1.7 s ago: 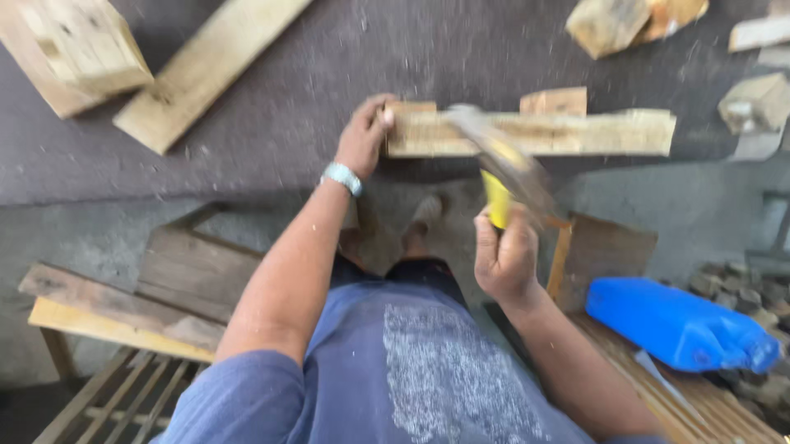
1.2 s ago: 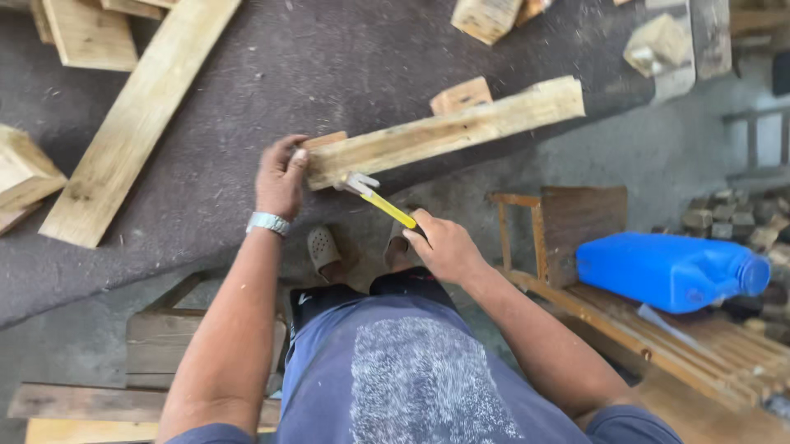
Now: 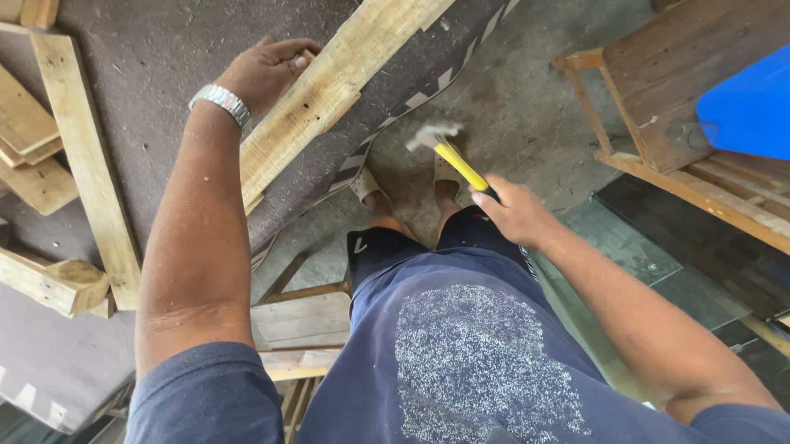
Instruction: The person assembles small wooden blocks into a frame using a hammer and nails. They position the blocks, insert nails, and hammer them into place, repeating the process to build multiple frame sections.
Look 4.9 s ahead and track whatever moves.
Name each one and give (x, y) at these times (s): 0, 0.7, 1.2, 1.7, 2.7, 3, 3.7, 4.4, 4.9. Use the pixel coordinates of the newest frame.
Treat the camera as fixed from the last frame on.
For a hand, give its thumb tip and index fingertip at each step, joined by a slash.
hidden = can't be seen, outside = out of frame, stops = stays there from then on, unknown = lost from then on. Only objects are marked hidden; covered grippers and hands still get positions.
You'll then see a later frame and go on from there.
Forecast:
yellow-handled claw hammer: (459, 164) (406, 120) (408, 117) (410, 112) (482, 124) (548, 186) (517, 227) (556, 256) (483, 177)
wooden frame section of planks and blocks: (331, 84) (315, 101) (314, 98) (319, 97) (312, 110) stops
handful of nails: hidden hidden hidden hidden hidden (275, 265) (321, 279) (307, 213) (295, 150)
left hand: (308, 60)/(318, 51) (324, 144)/(277, 92) (327, 140)/(280, 90) (328, 135)/(283, 88) (209, 136)/(174, 119) (264, 260)/(264, 247) (313, 265)/(315, 262) (370, 331)/(379, 324) (303, 143)/(303, 141)
right hand: (475, 196)/(474, 188) (416, 150)/(411, 151) (419, 146)/(412, 148) (420, 141)/(413, 144) (489, 157)/(482, 154) (540, 195)/(548, 187) (511, 239)/(517, 228) (551, 269)/(556, 262) (482, 198)/(473, 187)

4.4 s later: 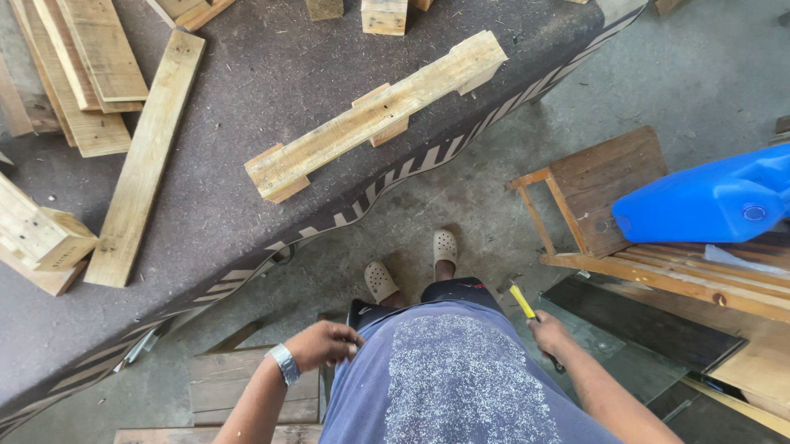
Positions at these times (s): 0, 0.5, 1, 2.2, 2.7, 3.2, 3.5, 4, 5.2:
yellow-handled claw hammer: (525, 306) (480, 207) (441, 152) (433, 152) (463, 188) (452, 145) (449, 133) (440, 126) (452, 127)
wooden frame section of planks and blocks: (378, 116) (378, 116) (363, 135) (368, 137) (364, 137) (364, 137) (367, 133) (381, 120) (380, 117)
handful of nails: (341, 199) (353, 143) hidden (376, 127) (380, 126) hidden hidden hidden hidden
left hand: (354, 351)/(363, 346) (362, 138)/(360, 140) (388, 110)/(384, 115) (390, 120)/(389, 118) (393, 117)/(391, 119) (393, 117)/(391, 116) (394, 115)/(393, 113) (358, 100)/(359, 92) (342, 99)/(348, 94)
right hand: (522, 316)/(523, 314) (479, 222)/(470, 217) (443, 167)/(432, 164) (439, 164)/(426, 161) (466, 210)/(456, 206) (465, 176)/(466, 155) (457, 156)/(459, 134) (457, 149)/(456, 127) (459, 161)/(463, 154)

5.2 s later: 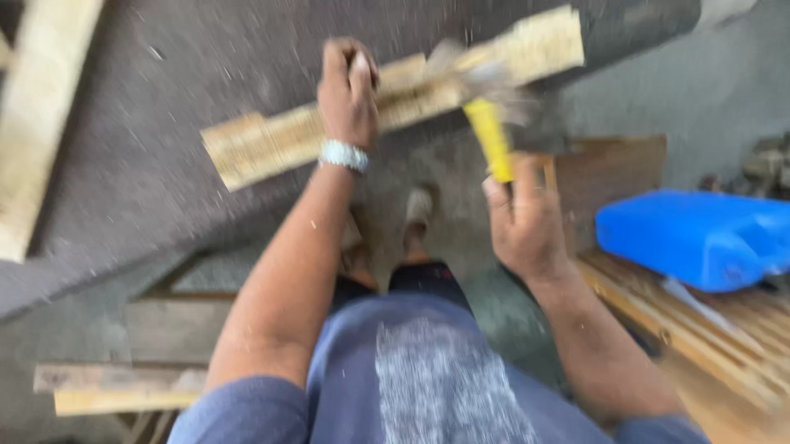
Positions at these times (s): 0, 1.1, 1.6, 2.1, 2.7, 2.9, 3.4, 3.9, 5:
yellow-handled claw hammer: (491, 138) (460, 138) (464, 157) (450, 143) (460, 124) (457, 134) (436, 138) (514, 118) (523, 169)
left hand: (355, 59)/(364, 53) (353, 55)/(349, 39) (380, 105)/(378, 99) (369, 83)/(374, 77) (380, 91)/(381, 84) (386, 93)/(385, 87) (379, 94)/(378, 93) (343, 81)/(347, 48) (298, 79)/(302, 68)
right hand: (490, 186)/(495, 175) (467, 170)/(480, 155) (452, 193)/(464, 186) (449, 186)/(454, 173) (464, 176)/(473, 150) (454, 171)/(464, 149) (450, 182)/(459, 166) (488, 178)/(496, 161) (471, 165)/(479, 161)

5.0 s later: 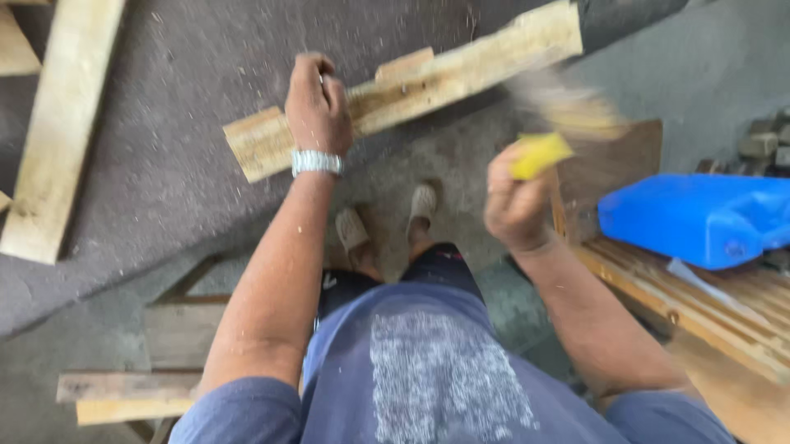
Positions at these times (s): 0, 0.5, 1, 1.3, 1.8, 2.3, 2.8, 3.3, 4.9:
yellow-handled claw hammer: (541, 150) (457, 120) (531, 45) outside (344, 36) (474, 42) outside stops
wooden frame section of planks and blocks: (410, 91) (409, 92) (405, 104) (16, 82) outside hidden hidden hidden hidden
light wooden block with brown stain: hidden hidden outside outside outside outside outside outside (416, 23)
left hand: (322, 80)/(326, 70) (334, 71)/(329, 60) (351, 136)/(322, 131) outside outside outside outside (309, 44)/outside outside
right hand: (489, 152)/(495, 148) (470, 154)/(481, 145) (531, 96)/(535, 88) (478, 41)/(483, 58) (381, 82)/(378, 39) (527, 49)/(522, 27) outside (453, 22)/outside outside

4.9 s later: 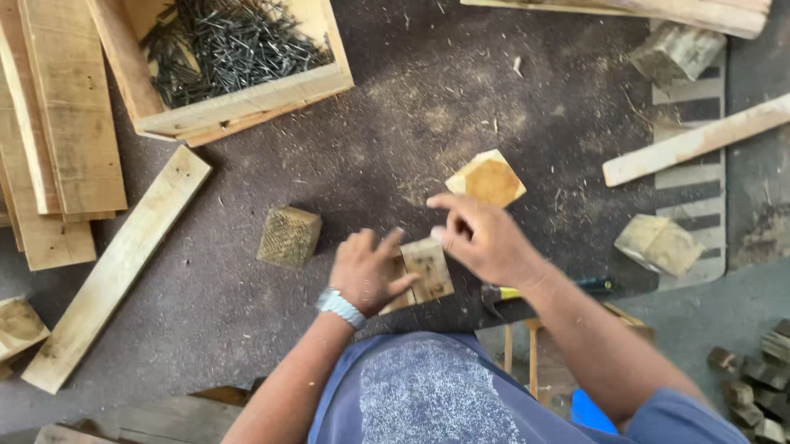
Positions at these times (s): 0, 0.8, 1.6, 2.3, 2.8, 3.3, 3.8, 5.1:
pale cream wooden block: hidden (385, 33) (463, 260) (457, 261) (579, 182) (499, 127) stops
weathered grey wooden block: (676, 52) hidden hidden hidden hidden (652, 75) (544, 263) (464, 267)
left hand: (413, 280)/(397, 235) (420, 283)/(408, 255) (420, 277)/(409, 250) stops
right hand: (437, 229)/(436, 194) (388, 63)/outside (481, 284)/(460, 238) (473, 277)/(453, 236) (566, 220)/(611, 151) (643, 70)/(693, 55) (554, 281)/(543, 226) (477, 294)/(461, 235)

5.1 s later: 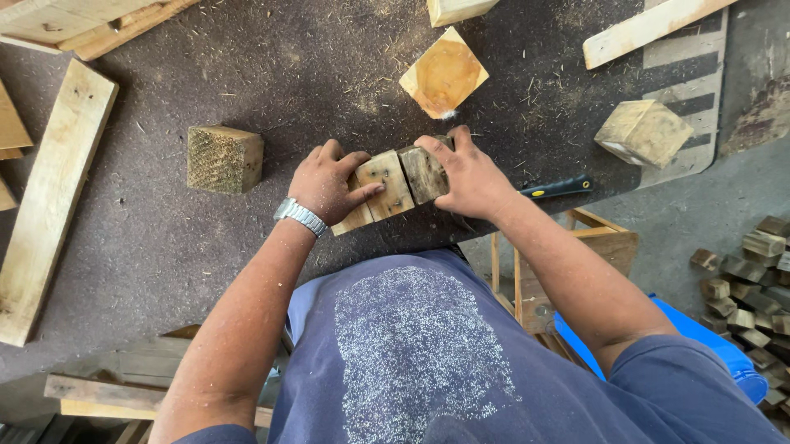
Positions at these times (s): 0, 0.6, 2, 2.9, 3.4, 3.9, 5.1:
rough greenish-brown wooden block: (225, 159) (225, 159) (225, 159) (247, 146) (436, 154) (426, 168) (339, 96)
light wooden block with brown stain: (349, 210) (349, 210) (347, 211) (330, 198) (349, 212) stops
weathered grey wooden block: (426, 171) (446, 160) (428, 165) (322, 17) stops
left hand: (381, 189)/(365, 160) (382, 187)/(365, 160) (384, 189)/(366, 160) (257, 173)/(208, 132) (384, 190)/(370, 146) (379, 189)/(369, 157) (380, 191)/(354, 116)
right hand: (444, 202)/(422, 137) (438, 175)/(455, 123) (434, 202)/(440, 127) (350, 147)/(334, 61) (436, 163)/(456, 109) (427, 177)/(431, 135) (511, 122)/(582, 32)

